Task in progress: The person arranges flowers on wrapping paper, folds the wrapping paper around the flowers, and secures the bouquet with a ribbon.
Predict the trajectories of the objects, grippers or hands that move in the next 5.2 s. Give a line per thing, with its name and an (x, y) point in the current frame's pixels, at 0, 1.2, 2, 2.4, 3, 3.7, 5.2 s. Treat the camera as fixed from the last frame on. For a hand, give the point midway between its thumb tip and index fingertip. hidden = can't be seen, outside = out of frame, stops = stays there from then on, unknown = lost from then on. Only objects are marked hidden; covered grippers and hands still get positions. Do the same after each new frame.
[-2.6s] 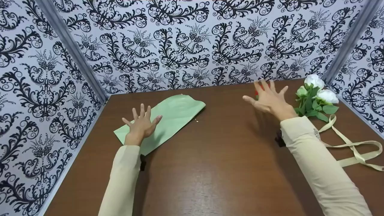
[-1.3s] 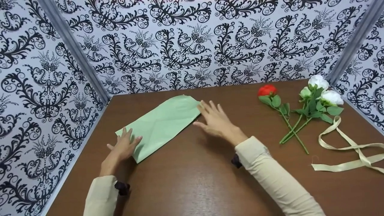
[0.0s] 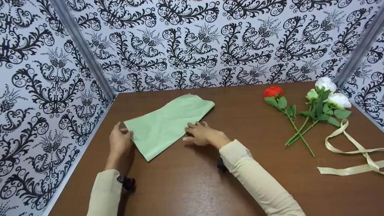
green and cream wrapping paper: (168, 125) (185, 123) (201, 138) (205, 139) stops
left hand: (127, 128) (187, 137) (206, 169) (188, 149) (182, 153) (182, 149) (181, 150)
right hand: (185, 135) (209, 92) (225, 140) (228, 143) (231, 145) (233, 145) (299, 130)

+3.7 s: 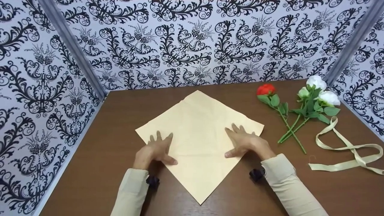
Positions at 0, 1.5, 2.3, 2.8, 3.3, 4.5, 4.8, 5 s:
red rose: (279, 111) (279, 111) (275, 113) (264, 114) (258, 108) (221, 103) (211, 102) (203, 104)
right hand: (227, 143) (291, 127) (286, 132) (274, 131) (267, 127) (225, 120) (213, 119) (207, 122)

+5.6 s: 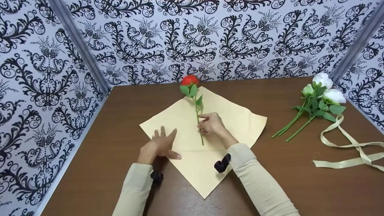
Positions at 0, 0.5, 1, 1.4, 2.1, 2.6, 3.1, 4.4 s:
right hand: (199, 123) (194, 126) (193, 126) (198, 122) (235, 111) (262, 110) (287, 114) (295, 122)

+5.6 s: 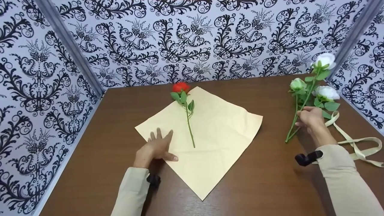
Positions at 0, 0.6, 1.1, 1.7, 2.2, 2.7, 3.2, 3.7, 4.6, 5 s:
white rose: (311, 90) (290, 79) (260, 80) (227, 88) (208, 94) (198, 99) (190, 102) (189, 103) (190, 108) (190, 108)
right hand: (303, 111) (281, 104) (258, 106) (230, 115) (213, 120) (202, 122) (198, 125) (196, 125) (198, 128) (199, 128)

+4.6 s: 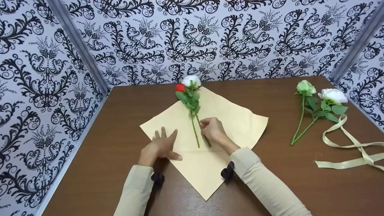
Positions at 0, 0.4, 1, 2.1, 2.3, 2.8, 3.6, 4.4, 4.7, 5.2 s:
pale green rose: (303, 108) (303, 108) (303, 108) (303, 108) (303, 108) (304, 109) (291, 108) (271, 98) (262, 93) (237, 98)
right hand: (202, 128) (203, 128) (211, 122) (277, 114) (286, 116) (298, 124) (291, 127) (271, 116) (263, 111) (240, 115)

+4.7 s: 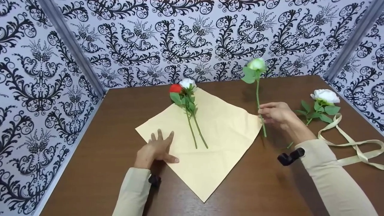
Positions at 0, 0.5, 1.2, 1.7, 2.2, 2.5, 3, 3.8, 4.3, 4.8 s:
pale green rose: (257, 93) (233, 99) (212, 102) (203, 104) (199, 107) (198, 108) (199, 109) (199, 112) stops
right hand: (259, 111) (236, 115) (218, 118) (208, 121) (204, 124) (202, 126) (202, 125) (202, 124) (213, 120) (242, 112)

